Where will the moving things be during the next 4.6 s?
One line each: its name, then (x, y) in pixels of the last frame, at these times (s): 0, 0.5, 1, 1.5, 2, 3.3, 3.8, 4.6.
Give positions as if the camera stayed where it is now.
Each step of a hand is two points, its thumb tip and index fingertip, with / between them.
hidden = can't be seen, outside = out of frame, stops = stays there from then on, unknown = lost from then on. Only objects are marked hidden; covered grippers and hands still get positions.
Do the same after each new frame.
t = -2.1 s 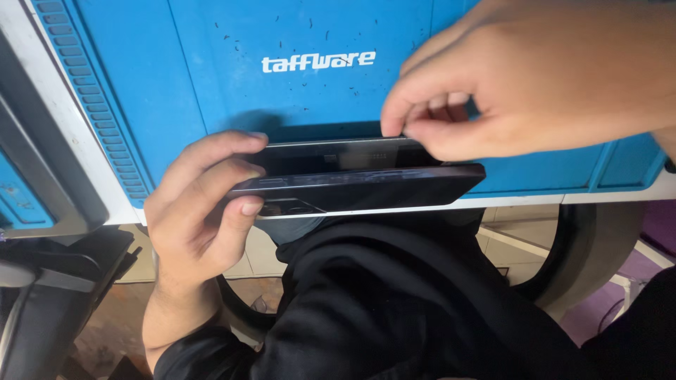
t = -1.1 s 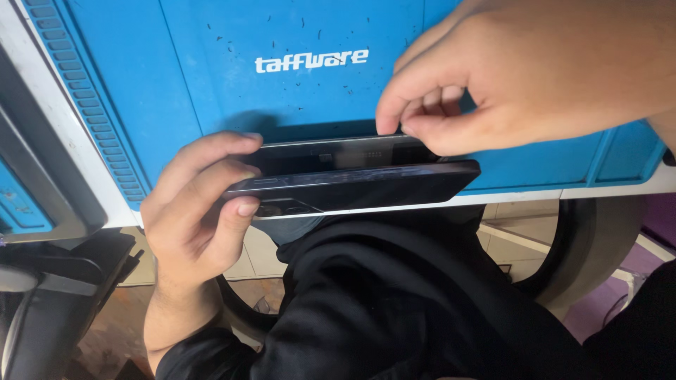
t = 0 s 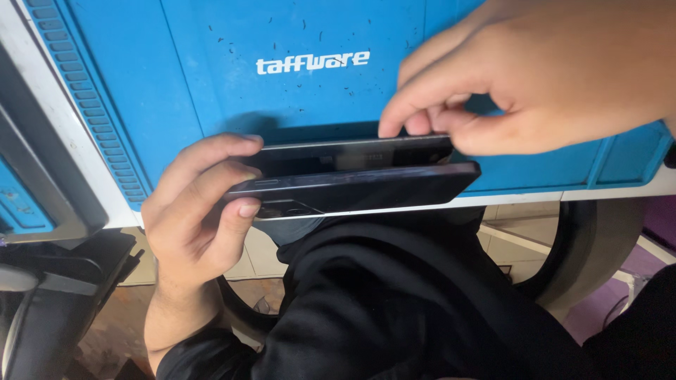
right hand: (440, 125)/(398, 132) (426, 146)/(432, 136) (452, 81)/(488, 84) (412, 140)/(412, 130) (420, 139)/(413, 126) (414, 131)/(414, 120) (428, 121)/(417, 115) (418, 127)/(409, 112)

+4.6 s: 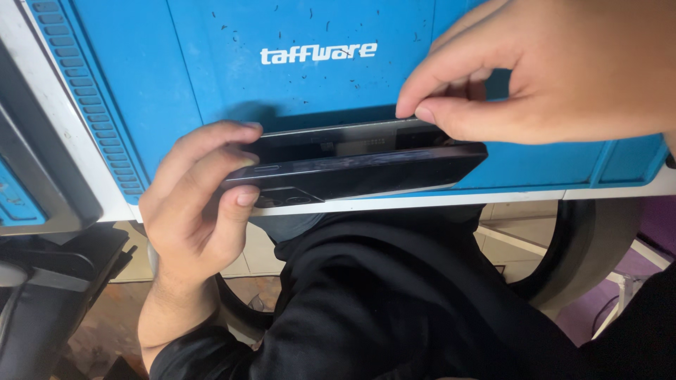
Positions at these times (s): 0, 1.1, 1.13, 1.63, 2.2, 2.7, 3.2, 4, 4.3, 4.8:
blue toothbrush: hidden hidden hidden hidden hidden hidden outside (596, 85) (494, 75) (434, 100)
left hand: (256, 175)/(247, 153) (257, 175)/(247, 151) (256, 175)/(246, 152) (257, 174)/(246, 151) (258, 176)/(247, 153) (254, 177)/(245, 155) (253, 185)/(235, 157) (270, 197)/(256, 165) (259, 195)/(247, 167) (259, 187)/(249, 159)
right hand: (423, 124)/(414, 108) (423, 116)/(412, 107) (424, 116)/(412, 108) (436, 120)/(421, 107) (446, 58)/(475, 70) (428, 116)/(421, 106) outside (617, 75)/(578, 56) (570, 77)/(505, 76) (501, 81)/(443, 79)

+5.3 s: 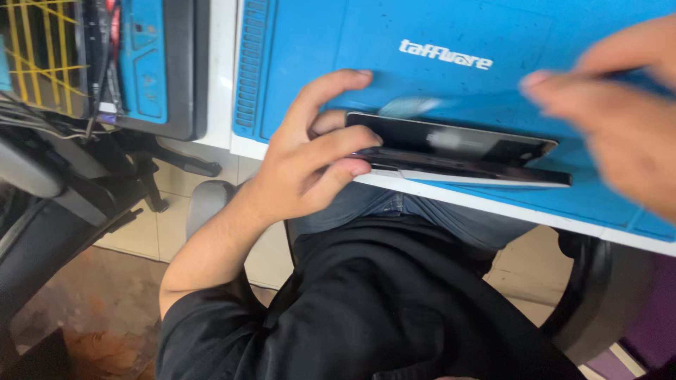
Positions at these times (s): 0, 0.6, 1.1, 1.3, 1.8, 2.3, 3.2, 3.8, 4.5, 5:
black smartphone with separated screen: (452, 157) (456, 154) (454, 146) (447, 138) (440, 133) (452, 146) (457, 146) (458, 145) (452, 138) (456, 138)
blue toothbrush: (512, 93) (477, 107) (611, 102) (576, 103) (612, 108) outside hidden hidden hidden hidden
left hand: (369, 159)/(372, 135) (375, 164)/(376, 133) (375, 152)/(369, 123) (373, 142)/(366, 116) (368, 133)/(361, 111) (374, 146)/(373, 120) (373, 139)/(376, 113) (372, 139)/(375, 114) (371, 132)/(372, 109) (369, 130)/(370, 107)
right hand: (546, 109)/(496, 89) (523, 114)/(485, 97) (613, 112)/(576, 98) (607, 110)/(570, 96) (590, 126)/(561, 107) (548, 121)/(526, 96) (402, 110)/(408, 109) (423, 114)/(418, 112) (536, 103)/(471, 86) (419, 107)/(422, 109)

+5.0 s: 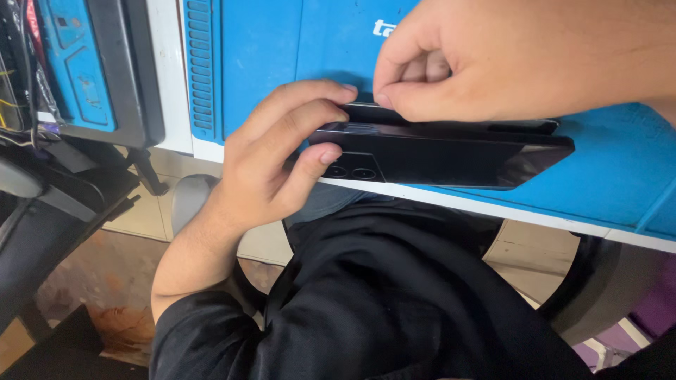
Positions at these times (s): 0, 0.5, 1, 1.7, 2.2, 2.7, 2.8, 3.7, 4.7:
black smartphone with separated screen: (438, 145) (432, 142) (429, 150) (410, 132) (413, 134) (417, 134) (419, 135) (425, 142) (417, 146)
left hand: (337, 140)/(337, 113) (339, 133)/(336, 104) (339, 138)/(330, 113) (332, 123)/(321, 100) (337, 122)/(323, 102) (337, 118)/(323, 98) (337, 121)/(323, 98) (338, 125)/(328, 102) (339, 124)/(329, 104)
right hand: (397, 108)/(402, 106) (453, 111)/(432, 93) (614, 88)/(583, 74) (514, 112)/(493, 99) (495, 113)/(482, 87) (504, 116)/(487, 88) (507, 111)/(488, 82) (501, 121)/(492, 80) (510, 129)/(515, 100)

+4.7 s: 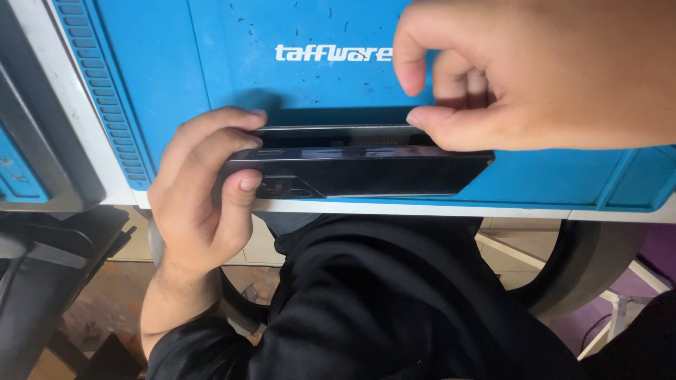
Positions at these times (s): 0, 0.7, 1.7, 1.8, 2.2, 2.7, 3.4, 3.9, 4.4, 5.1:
right hand: (457, 121)/(458, 89) (427, 121)/(422, 81) (413, 114)/(384, 89) (433, 115)/(389, 91) (445, 110)/(405, 89) (440, 103)/(422, 86) (451, 119)/(426, 81) (450, 117)/(432, 84) (444, 122)/(435, 89) (446, 119)/(432, 84)

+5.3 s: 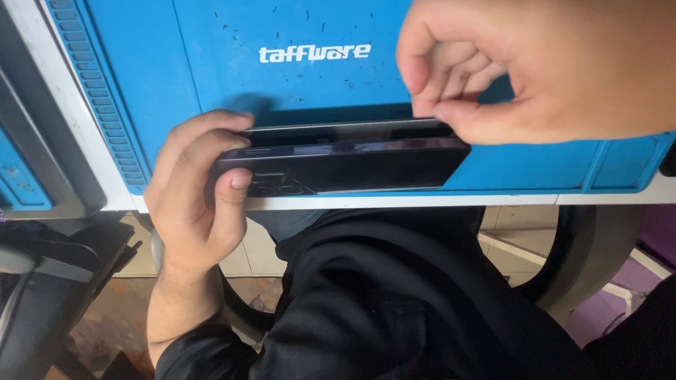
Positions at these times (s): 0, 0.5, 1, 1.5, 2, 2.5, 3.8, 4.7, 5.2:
right hand: (447, 110)/(429, 83) (418, 119)/(415, 79) (436, 115)/(420, 84) (435, 115)/(419, 87) (432, 117)/(423, 92) (433, 122)/(426, 96) (428, 122)/(416, 83) (443, 121)/(428, 91) (424, 119)/(425, 85)

